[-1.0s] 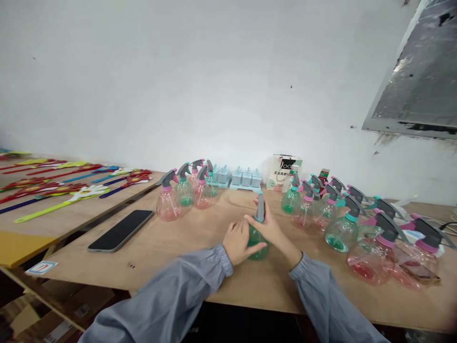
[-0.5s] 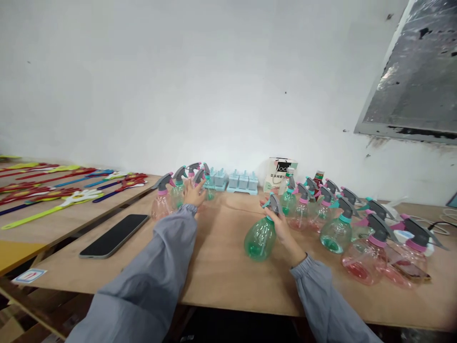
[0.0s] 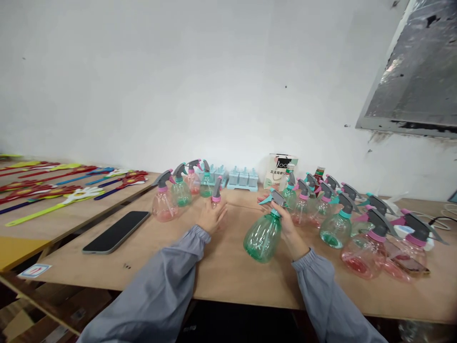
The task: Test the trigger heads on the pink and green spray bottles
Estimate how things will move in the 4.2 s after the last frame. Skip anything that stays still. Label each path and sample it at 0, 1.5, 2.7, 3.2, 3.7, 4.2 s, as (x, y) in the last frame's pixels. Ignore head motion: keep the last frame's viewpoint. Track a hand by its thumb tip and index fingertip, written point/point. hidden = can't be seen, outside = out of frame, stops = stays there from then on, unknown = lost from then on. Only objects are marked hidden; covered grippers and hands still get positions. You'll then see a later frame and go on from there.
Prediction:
green spray bottle: (264, 232) (267, 231) (312, 226) stops
pink spray bottle: (216, 206) (218, 206) (218, 205) (257, 228) (265, 235) (264, 241)
green spray bottle: (206, 183) (206, 183) (206, 183) (206, 183) (206, 180) (212, 194)
left hand: (224, 208)/(225, 202) (224, 210)/(228, 204) (224, 210)/(229, 203) (263, 248)/(266, 234) (217, 186)/(216, 180) (217, 195)/(218, 188)
right hand: (269, 202)/(268, 198) (280, 195)/(275, 200) (322, 205)/(345, 199) (252, 216)/(263, 197) (262, 210)/(263, 198) (261, 208)/(258, 202)

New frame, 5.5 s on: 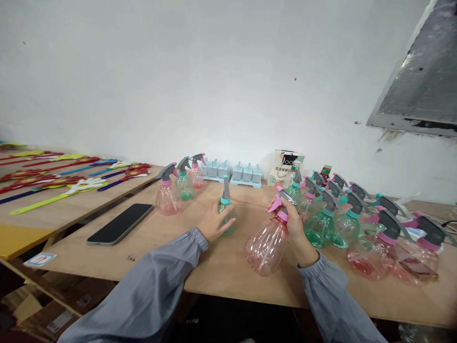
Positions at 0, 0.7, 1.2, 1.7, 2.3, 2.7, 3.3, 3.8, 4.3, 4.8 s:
pink spray bottle: (268, 242) (320, 248) (343, 252) stops
green spray bottle: (226, 212) (226, 213) (226, 213) (237, 217) (251, 228) (253, 228) (254, 236) (249, 240) (251, 236) (263, 219)
pink spray bottle: (168, 194) (168, 194) (168, 194) (168, 194) (168, 194) (177, 195) (218, 214) stops
left hand: (233, 219)/(235, 206) (233, 219)/(235, 207) (233, 219)/(235, 207) (241, 232)/(248, 216) (210, 208)/(210, 197) (187, 194)/(176, 186) (225, 213)/(221, 201) (226, 213)/(222, 197) stops
right hand: (280, 196)/(271, 203) (325, 215)/(325, 217) (344, 221)/(370, 215) (294, 237)/(297, 224) (248, 204)/(248, 196) (263, 193)/(255, 194) (263, 193)/(258, 199) (261, 194)/(257, 204) (265, 192)/(258, 198) (265, 191)/(265, 192)

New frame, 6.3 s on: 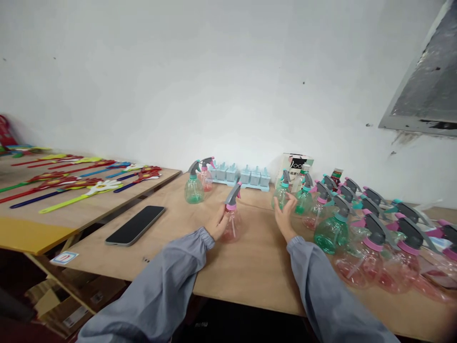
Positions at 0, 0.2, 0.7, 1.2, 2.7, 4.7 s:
pink spray bottle: (231, 219) (242, 222) (258, 232) (265, 236) (261, 236) (289, 198)
green spray bottle: (193, 188) (193, 188) (194, 187) (221, 207) (229, 210) (244, 225)
left hand: (230, 211)/(232, 203) (242, 218)/(244, 211) (203, 181)/(184, 172) (228, 209)/(216, 196) (237, 218)/(227, 200) (247, 225)/(243, 212)
right hand: (275, 198)/(283, 193) (252, 209)/(258, 194) (262, 202)/(257, 195) (270, 197)/(261, 198) (266, 199)/(265, 203) (252, 209)/(266, 195)

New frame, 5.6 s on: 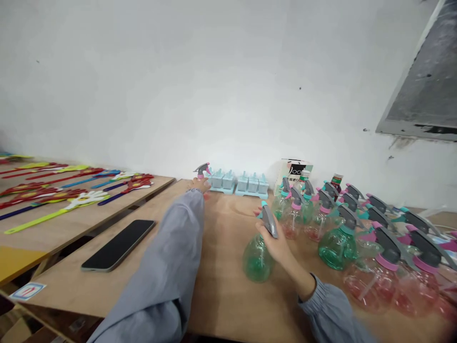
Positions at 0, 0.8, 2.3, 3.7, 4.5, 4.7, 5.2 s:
green spray bottle: (259, 253) (266, 259) (284, 257) (306, 237) stops
pink spray bottle: hidden (219, 233) (219, 232) (220, 240) (224, 246) (225, 243) (224, 251)
right hand: (256, 224)/(254, 211) (274, 213)/(269, 225) (292, 214)/(285, 217) (302, 218)/(316, 213) (308, 224)/(322, 217) (304, 224)/(319, 217) (301, 225)/(313, 221)

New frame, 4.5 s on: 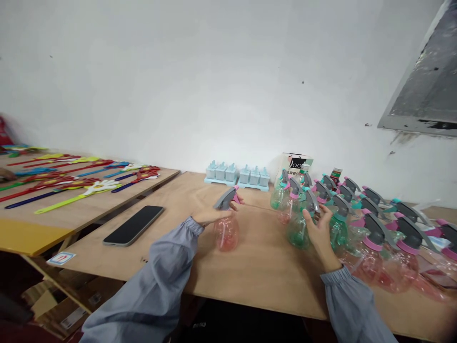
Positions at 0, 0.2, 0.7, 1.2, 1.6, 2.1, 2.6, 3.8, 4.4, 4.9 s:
green spray bottle: (301, 225) (300, 225) (301, 224) (301, 224) (300, 224) (300, 225) (301, 225) (278, 227) (253, 231) (243, 239)
pink spray bottle: (226, 227) (227, 223) (226, 229) (226, 227) (227, 225) (220, 221) (221, 221) (205, 184) (206, 177) (206, 177)
left hand: (237, 213)/(243, 192) (234, 203)/(239, 196) (233, 201)/(235, 203) (227, 197)/(230, 203) (228, 198)/(231, 203) (234, 198)/(232, 198) (231, 200)/(228, 190) (209, 175)/(202, 170) (266, 217)/(261, 200) (247, 203)/(246, 208)
right hand: (303, 210)/(317, 205) (299, 211)/(314, 206) (297, 213)/(309, 209) (297, 213)/(308, 209) (297, 213)/(305, 211) (297, 213)/(304, 209) (297, 213)/(304, 208) (273, 230)/(279, 210) (245, 245)/(253, 217) (291, 206)/(304, 201)

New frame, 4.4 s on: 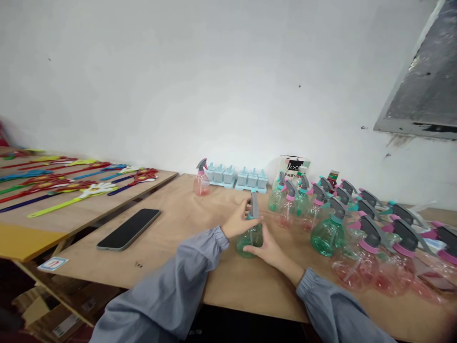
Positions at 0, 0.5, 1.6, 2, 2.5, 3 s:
pink spray bottle: (287, 209) (287, 207) (282, 214) (282, 214) (278, 217) (274, 220)
green spray bottle: (250, 233) (239, 242) (238, 236) (206, 210) (189, 194) (191, 189)
left hand: (263, 220)/(258, 202) (243, 206)/(243, 211) (241, 203)/(241, 209) (216, 188)/(217, 184) (198, 179)/(193, 181) (195, 174)/(181, 172)
right hand: (242, 248)/(250, 219) (288, 208)/(301, 203) (276, 218)/(291, 209) (275, 220)/(289, 210) (273, 222)/(285, 211) (266, 228)/(280, 216)

